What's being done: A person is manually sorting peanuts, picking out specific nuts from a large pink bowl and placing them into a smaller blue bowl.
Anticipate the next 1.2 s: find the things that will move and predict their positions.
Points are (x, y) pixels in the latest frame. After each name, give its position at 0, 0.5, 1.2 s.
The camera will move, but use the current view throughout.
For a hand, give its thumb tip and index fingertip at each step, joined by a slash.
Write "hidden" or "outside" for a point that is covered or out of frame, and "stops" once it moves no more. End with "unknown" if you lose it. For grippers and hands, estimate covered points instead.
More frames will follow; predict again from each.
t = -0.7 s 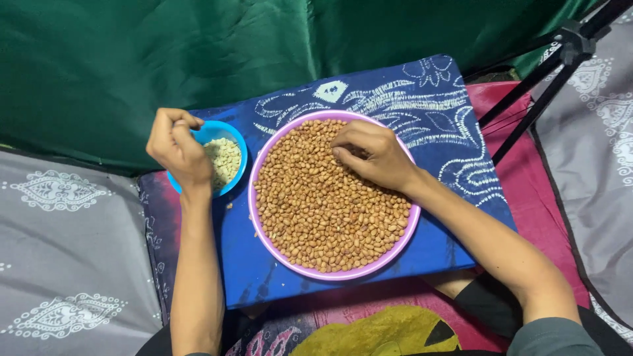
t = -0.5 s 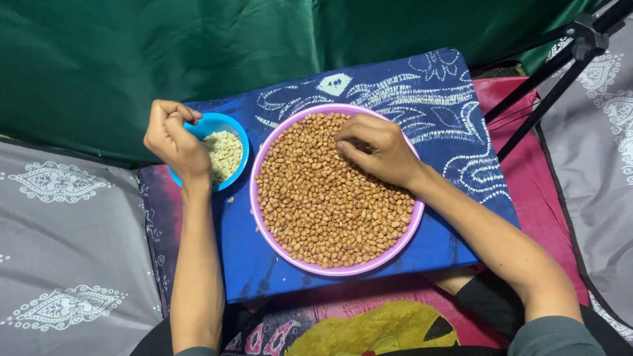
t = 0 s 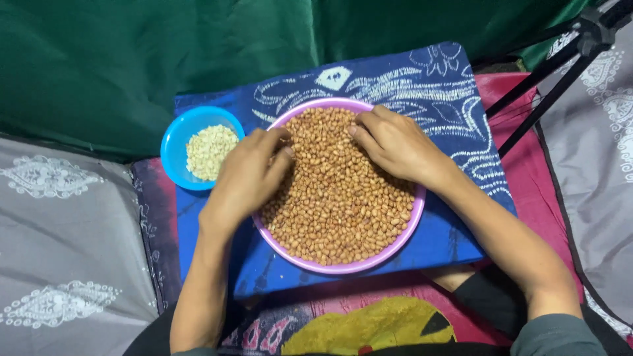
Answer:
pile of brown peanuts: (334, 188) (341, 188) (338, 174)
left hand: (285, 153)/(286, 139) (330, 167)/(327, 138) (349, 226)/(348, 178)
right hand: (357, 128)/(359, 129) (341, 134)/(333, 146) (361, 182)/(346, 169)

